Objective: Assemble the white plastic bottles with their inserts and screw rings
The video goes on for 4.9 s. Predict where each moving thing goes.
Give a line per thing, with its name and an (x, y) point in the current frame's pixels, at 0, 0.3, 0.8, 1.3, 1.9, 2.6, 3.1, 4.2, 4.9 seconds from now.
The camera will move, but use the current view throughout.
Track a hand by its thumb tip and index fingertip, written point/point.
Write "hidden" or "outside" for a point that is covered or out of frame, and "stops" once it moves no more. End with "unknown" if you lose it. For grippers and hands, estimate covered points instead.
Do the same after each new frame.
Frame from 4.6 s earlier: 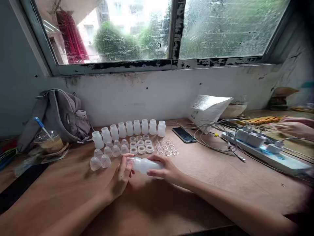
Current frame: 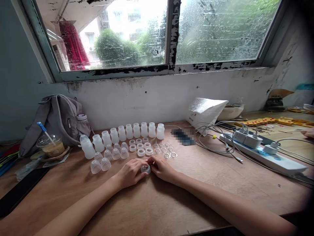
white screw ring: (145, 169) (144, 168) (146, 164) stops
left hand: (146, 174)/(149, 166) (144, 164)/(146, 165) (144, 160)/(146, 160) (145, 163)/(147, 161) (144, 163)/(144, 159) (147, 162)/(148, 164) (148, 164)/(148, 163) (147, 170)/(149, 166) (145, 164)/(147, 164)
right hand: (153, 166)/(148, 164) (154, 169)/(146, 165) (149, 163)/(150, 164) (148, 163)/(148, 162) (147, 163)/(146, 160) (147, 161)/(148, 164) (147, 163)/(150, 163) (151, 166)/(150, 163) (149, 165)/(148, 166)

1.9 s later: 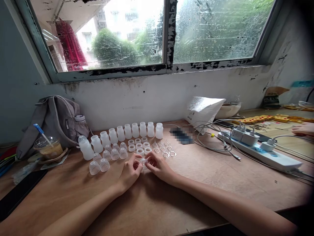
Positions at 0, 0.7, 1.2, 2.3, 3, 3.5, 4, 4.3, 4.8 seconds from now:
left hand: (143, 162)/(143, 159) (146, 162)/(146, 164) (147, 164)/(147, 162) (146, 170)/(148, 166) (144, 163)/(146, 164) (140, 161)/(142, 161) (107, 138)/(102, 132) (104, 140)/(102, 136) (105, 135)/(106, 132)

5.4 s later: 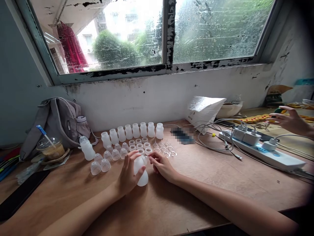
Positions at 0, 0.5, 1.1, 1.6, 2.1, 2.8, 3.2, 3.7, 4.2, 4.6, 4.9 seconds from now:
white plastic bottle: (141, 172) (136, 173) (139, 180) (137, 178) (141, 167) (138, 166) (141, 165) (138, 162) (140, 169) (141, 171) (142, 172)
white screw ring: (144, 159) (144, 158) (149, 166) (148, 165) (149, 162) (148, 165) (150, 163) (146, 159) (149, 167) stops
clear silicone nipple insert: (148, 159) (148, 156) (151, 161) (151, 161) (152, 160) (153, 163) (154, 161) (151, 157) (152, 166) (148, 159) (144, 153)
left hand: (142, 166)/(141, 155) (144, 171)/(141, 151) (144, 187)/(147, 154) (145, 181)/(147, 156) (146, 175)/(145, 160) (145, 173)/(143, 161) (148, 173)/(144, 160) (145, 168)/(141, 158) (145, 175)/(142, 162) (145, 177)/(144, 164) (146, 178)/(145, 165)
right hand: (149, 157)/(150, 159) (151, 154)/(151, 155) (151, 157)/(154, 162) (152, 157)/(151, 159) (151, 160)/(148, 157) (150, 171)/(146, 159) (151, 156)/(151, 162) (150, 163)/(148, 156) (149, 170)/(148, 163) (147, 164)/(153, 170) (146, 163)/(155, 175)

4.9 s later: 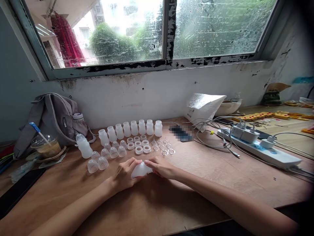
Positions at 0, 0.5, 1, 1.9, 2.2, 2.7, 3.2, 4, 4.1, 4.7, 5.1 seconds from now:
white plastic bottle: (140, 170) (136, 163) (145, 164) (149, 157) (147, 162) (148, 167) (150, 174) (119, 145) (104, 135) (93, 139) (93, 142)
white screw ring: (147, 167) (137, 150) (140, 151) (137, 156) (133, 162) (133, 169) (134, 179) (108, 135) (97, 126) (88, 131) (89, 134)
clear silicone nipple insert: (142, 151) (137, 143) (138, 145) (132, 156) (128, 162) (128, 170) (129, 182) hidden hidden hidden hidden
clear dome cap: (103, 163) (103, 163) (103, 163) (119, 156) (124, 162) (126, 171) (128, 182) (103, 131) (95, 121) (86, 127) (88, 130)
left hand: (143, 176)/(143, 164) (137, 160)/(136, 149) (127, 160)/(129, 150) (119, 154)/(120, 151) (128, 166)/(126, 155) (131, 177)/(128, 166) (132, 188)/(130, 180) (110, 131)/(107, 125) (102, 122)/(98, 116) (92, 127)/(90, 125) (93, 131)/(91, 129)
right hand: (144, 162)/(153, 173) (145, 161)/(141, 154) (143, 166)/(140, 156) (149, 154)/(149, 153) (147, 159)/(147, 157) (151, 156)/(149, 161) (154, 161)/(153, 169) (149, 155)/(145, 154) (149, 154)/(145, 154) (145, 159)/(143, 162) (146, 159)/(143, 162)

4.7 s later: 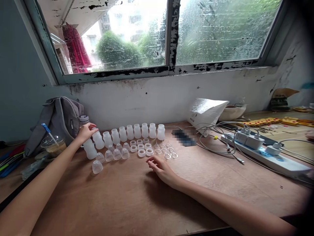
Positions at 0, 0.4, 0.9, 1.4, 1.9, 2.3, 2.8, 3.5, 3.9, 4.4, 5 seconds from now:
white screw ring: (141, 153) (141, 153) (141, 153) (141, 153) (142, 159) (142, 165) (144, 171) (145, 174) (146, 171) (149, 168) (153, 163)
clear silicone nipple insert: (167, 155) (167, 155) (167, 155) (167, 155) (167, 154) (149, 168) (146, 170) (145, 175) (145, 174) (148, 170) (152, 165)
left hand: (98, 129)/(96, 127) (99, 132)/(97, 131) (99, 133)/(98, 131) (131, 150)/(134, 148) (143, 162)/(143, 161) (142, 170)/(141, 166) (148, 178)/(146, 165) (145, 170)/(145, 170) (144, 163)/(145, 166) (143, 169)/(147, 167) (128, 150)/(131, 146)
right hand: (148, 162)/(146, 164) (149, 162)/(146, 164) (149, 161)/(147, 164) (158, 154)/(157, 153) (167, 153)/(166, 153) (147, 170)/(147, 170) (153, 169)/(147, 163) (155, 171)/(147, 163) (148, 170)/(149, 168) (151, 167)/(152, 164) (155, 163)/(149, 157)

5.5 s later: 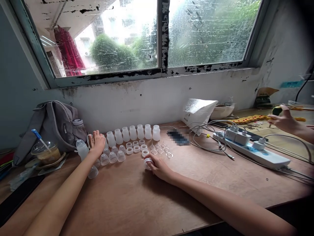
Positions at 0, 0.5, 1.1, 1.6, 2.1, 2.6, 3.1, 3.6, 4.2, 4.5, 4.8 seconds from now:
white plastic bottle: (103, 142) (114, 145) (133, 166) (132, 167) (132, 169) (133, 172) (132, 173) (134, 171) (149, 162) (147, 163) (147, 160)
white screw ring: (147, 164) (145, 157) (142, 159) (141, 160) (141, 163) (142, 168) (143, 170) (144, 166) (143, 149) (140, 151) (136, 154)
clear silicone nipple insert: (147, 166) (146, 158) (146, 157) (145, 157) (146, 161) (147, 167) (149, 170) (149, 164) (140, 143) (136, 147) (131, 152)
clear dome cap: (93, 173) (93, 173) (93, 173) (93, 173) (93, 173) (93, 173) (93, 173) (93, 173) (93, 173) (91, 171) (108, 161)
left hand: (104, 137)/(103, 139) (112, 147)/(113, 144) (135, 172)/(132, 155) (134, 173)/(134, 159) (134, 174)/(134, 160) (135, 178)/(137, 162) (135, 180)/(138, 164) (136, 177)/(137, 162) (123, 175)/(128, 162) (95, 173)/(96, 162) (113, 165)/(109, 159)
right hand: (148, 162)/(144, 160) (149, 156)/(144, 152) (146, 159)/(143, 155) (148, 158)/(144, 155) (147, 158)/(149, 163) (145, 174)/(142, 164) (142, 177)/(147, 172) (142, 167)/(143, 170) (149, 152)/(144, 156) (147, 161)/(144, 158) (148, 156)/(147, 155)

